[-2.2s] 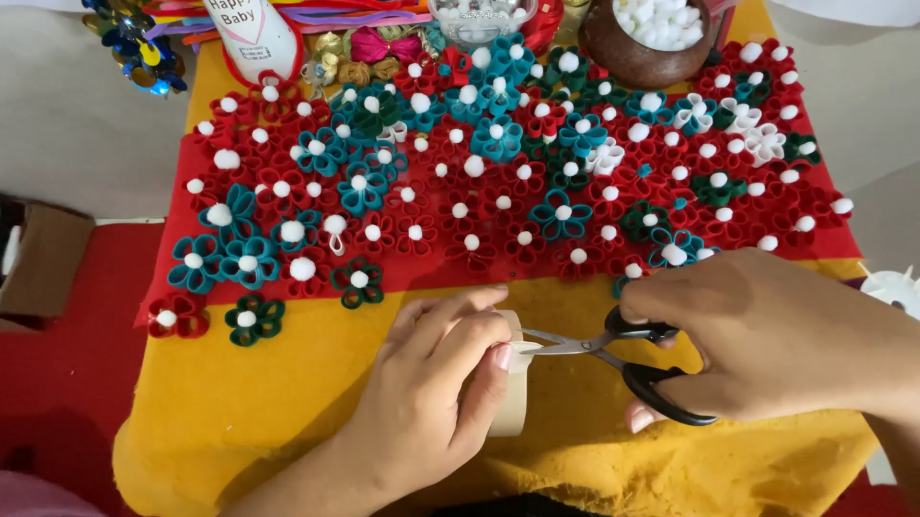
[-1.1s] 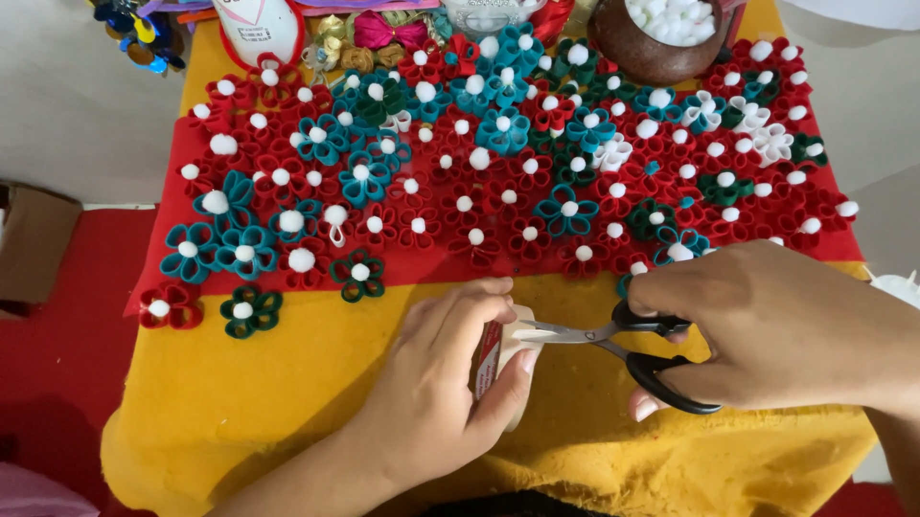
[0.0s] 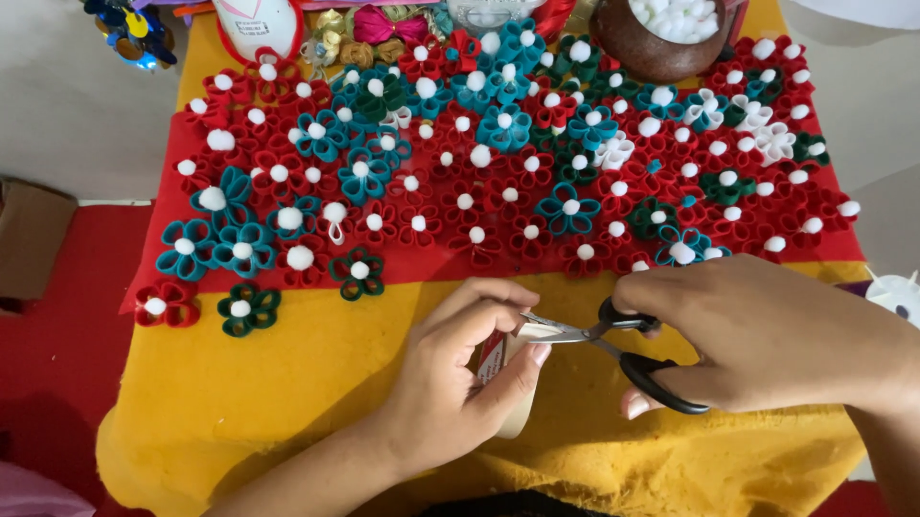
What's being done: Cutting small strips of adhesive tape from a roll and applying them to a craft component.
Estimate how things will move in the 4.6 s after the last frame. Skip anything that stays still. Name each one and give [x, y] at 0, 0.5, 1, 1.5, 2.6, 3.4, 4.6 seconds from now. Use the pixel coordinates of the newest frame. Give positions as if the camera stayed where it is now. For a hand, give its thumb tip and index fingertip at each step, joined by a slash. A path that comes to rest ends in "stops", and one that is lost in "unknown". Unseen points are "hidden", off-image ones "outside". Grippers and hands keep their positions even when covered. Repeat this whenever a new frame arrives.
roll of beige masking tape: [510, 373] [508, 373] [509, 372] [510, 370] [511, 378] [515, 381] [536, 363]
black-handled scissors: [599, 337] [597, 335] [600, 327] [605, 326] [611, 316] [624, 356] [660, 346]
small cut strip of tape: hidden hidden hidden hidden [553, 292] [566, 344] [598, 327]
left hand: [538, 346]/[521, 347] [537, 339]/[522, 344] [541, 334]/[532, 336] [542, 328]/[536, 331] [539, 339]/[537, 337] [522, 357]/[536, 327] [551, 360]/[531, 294]
right hand: [626, 408]/[651, 350] [632, 401]/[652, 348] [640, 372]/[661, 347] [641, 361]/[674, 345] [638, 386]/[634, 309] [635, 382]/[653, 294] [664, 365]/[699, 288]

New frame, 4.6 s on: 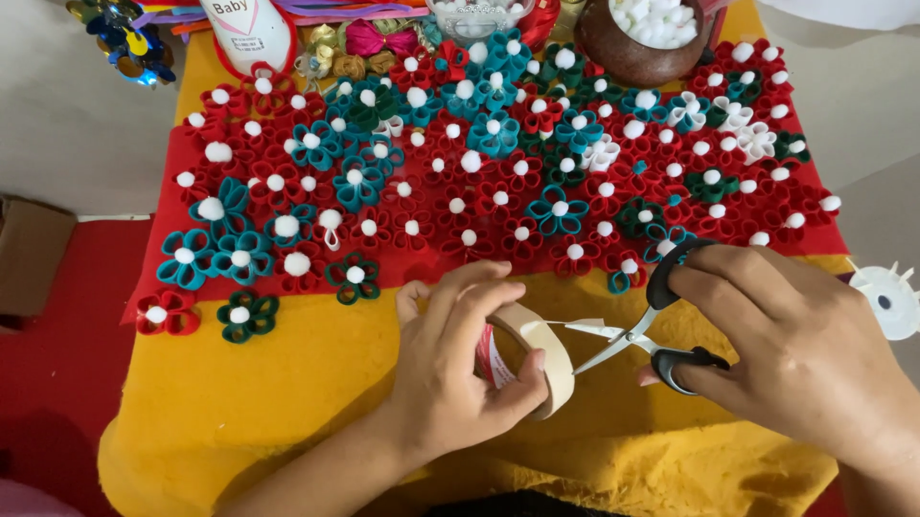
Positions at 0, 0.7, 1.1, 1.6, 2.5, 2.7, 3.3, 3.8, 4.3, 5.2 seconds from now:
roll of beige masking tape: [525, 360] [503, 340] [495, 355] [495, 348] [503, 349] [505, 349] [493, 351] [494, 354] [493, 353] [520, 356]
black-handled scissors: [637, 337] [633, 366] [614, 357] [612, 341] [627, 364] [627, 364] [627, 364] [627, 364] [627, 364] [695, 393]
small cut strip of tape: [586, 326] [581, 375] [566, 362] [568, 358] [575, 372] [580, 371] [819, 348] [898, 341] [911, 346] [911, 350]
left hand: [540, 358]/[518, 294] [490, 344]/[535, 349] [555, 366]/[540, 361] [541, 353]/[545, 356] [564, 371]/[549, 369] [565, 371]/[551, 371] [548, 367]/[530, 365] [548, 364]/[531, 362] [549, 366]/[533, 365] [548, 389]/[501, 272]
right hand: [651, 361]/[682, 285] [655, 335]/[645, 316] [626, 328]/[632, 318] [636, 367]/[625, 286] [589, 378]/[578, 365] [592, 377]/[586, 370] unknown

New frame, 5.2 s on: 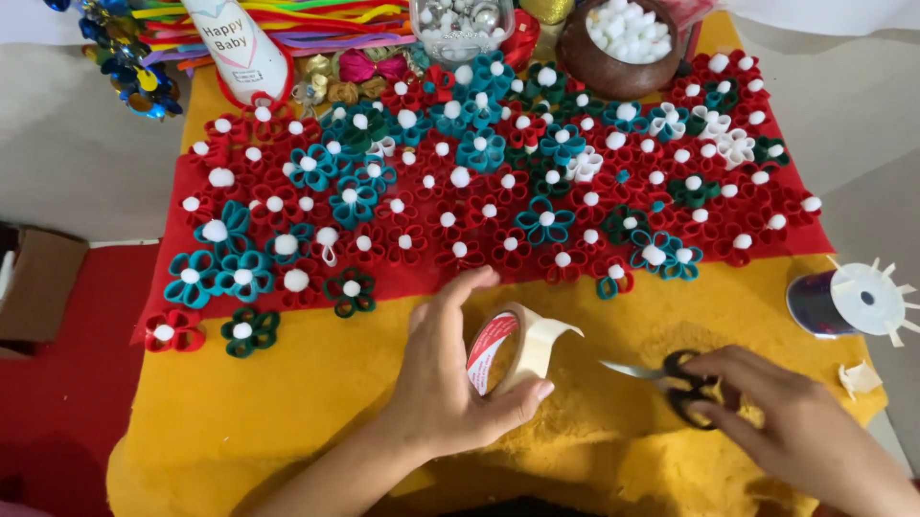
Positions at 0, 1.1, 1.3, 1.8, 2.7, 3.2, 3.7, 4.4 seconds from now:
black-handled scissors: [666, 378] [587, 295] [578, 291] [567, 292] [547, 296] [543, 297] [554, 299] [603, 329]
left hand: [536, 385]/[489, 276] [518, 364]/[511, 304] [516, 364]/[510, 302] [514, 362]/[506, 301] [510, 358]/[505, 300] [506, 353]/[500, 292] [505, 354]/[505, 296] [512, 373]/[524, 313]
right hand: [697, 411]/[683, 374] [619, 360]/[644, 302] [612, 357]/[634, 304] [606, 358]/[626, 298] [600, 352]/[626, 292] [595, 352]/[617, 289] [590, 369]/[614, 320] [657, 413]/[668, 368]

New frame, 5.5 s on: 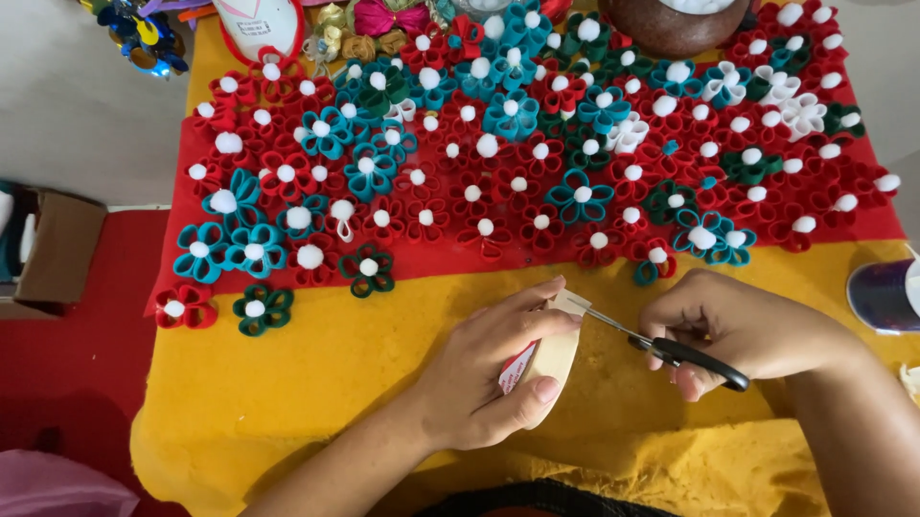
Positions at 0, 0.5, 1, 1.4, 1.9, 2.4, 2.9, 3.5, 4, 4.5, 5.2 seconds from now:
right hand: [666, 392]/[670, 373] [665, 387]/[666, 377] [662, 405]/[683, 369] [667, 422]/[679, 373] [675, 414]/[666, 376] [646, 399]/[665, 371] [654, 399]/[669, 368] [643, 401]/[675, 364] [644, 402]/[683, 364] [642, 401]/[688, 359] [636, 396]/[691, 351]

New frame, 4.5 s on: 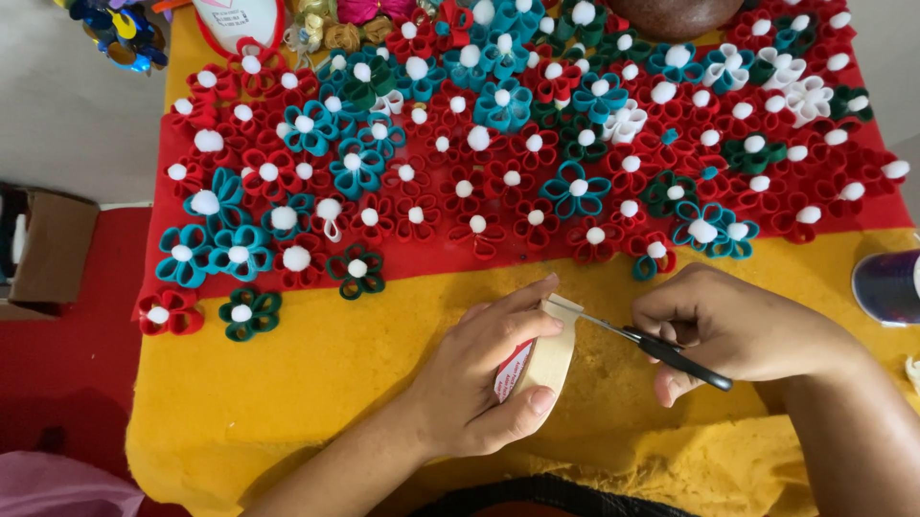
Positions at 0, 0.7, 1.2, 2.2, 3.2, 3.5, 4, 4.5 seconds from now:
roll of beige masking tape: [535, 366] [535, 365] [535, 363] [526, 353] [502, 330] stops
black-handled scissors: [632, 336] [632, 333] [629, 330] [646, 346] stops
small cut strip of tape: hidden hidden [560, 305] [602, 327] [565, 347] [601, 334] [739, 351] outside
left hand: [547, 393]/[554, 327] [547, 389]/[556, 325] [547, 388]/[555, 324] [594, 399]/[543, 304] [548, 366]/[560, 347] [577, 404]/[583, 372] [551, 365]/[542, 336] [539, 354]/[530, 338]
right hand: [641, 401]/[688, 356] [635, 395]/[692, 348] [630, 391]/[686, 349] [646, 395]/[657, 312] [692, 380]/[676, 309] [598, 395]/[601, 345] [754, 369]/[749, 373] outside

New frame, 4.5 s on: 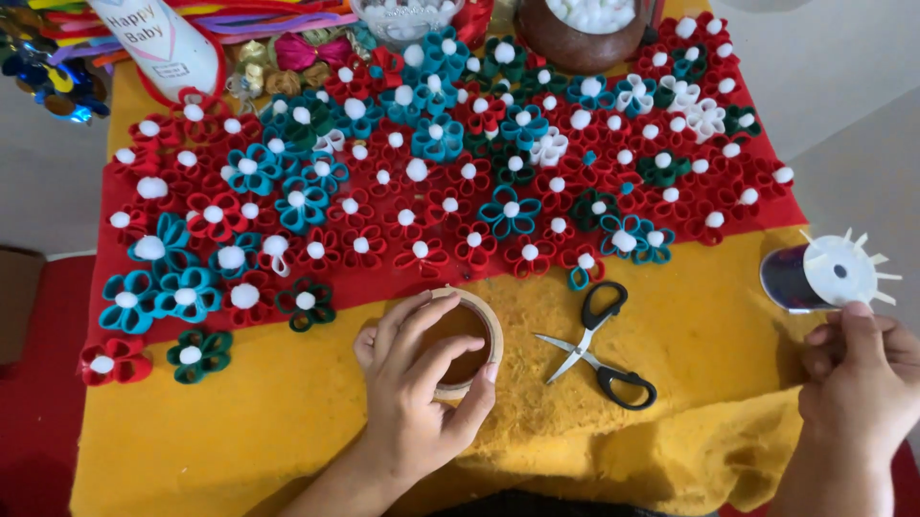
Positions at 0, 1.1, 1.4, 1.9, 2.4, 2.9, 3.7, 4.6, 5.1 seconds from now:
roll of beige masking tape: [451, 342] [451, 342] [451, 342] [451, 342] [451, 342] [451, 342] [451, 342] [455, 350] [528, 390]
black-handled scissors: [588, 352] [588, 352] [588, 352] [588, 352] [588, 352] [588, 352] [588, 352] [608, 373] [767, 401]
small cut strip of tape: [857, 306] [836, 327] [862, 328] [852, 315] [838, 320] [841, 319] hidden hidden hidden
left hand: [492, 364]/[482, 350] [497, 368]/[476, 344] [500, 374]/[477, 346] [509, 387]/[498, 367] [727, 392]/[755, 379] [819, 309]/[871, 281] [810, 318]/[845, 295] [516, 412]/[465, 368] [507, 430]/[515, 428]
right hand: [864, 303]/[839, 330] [837, 332]/[831, 360] [865, 336]/[841, 349] [863, 339]/[831, 317] [870, 339]/[821, 323] [857, 338]/[838, 326] [872, 355]/[857, 359] [641, 396]/[631, 344] [719, 420]/[753, 360]

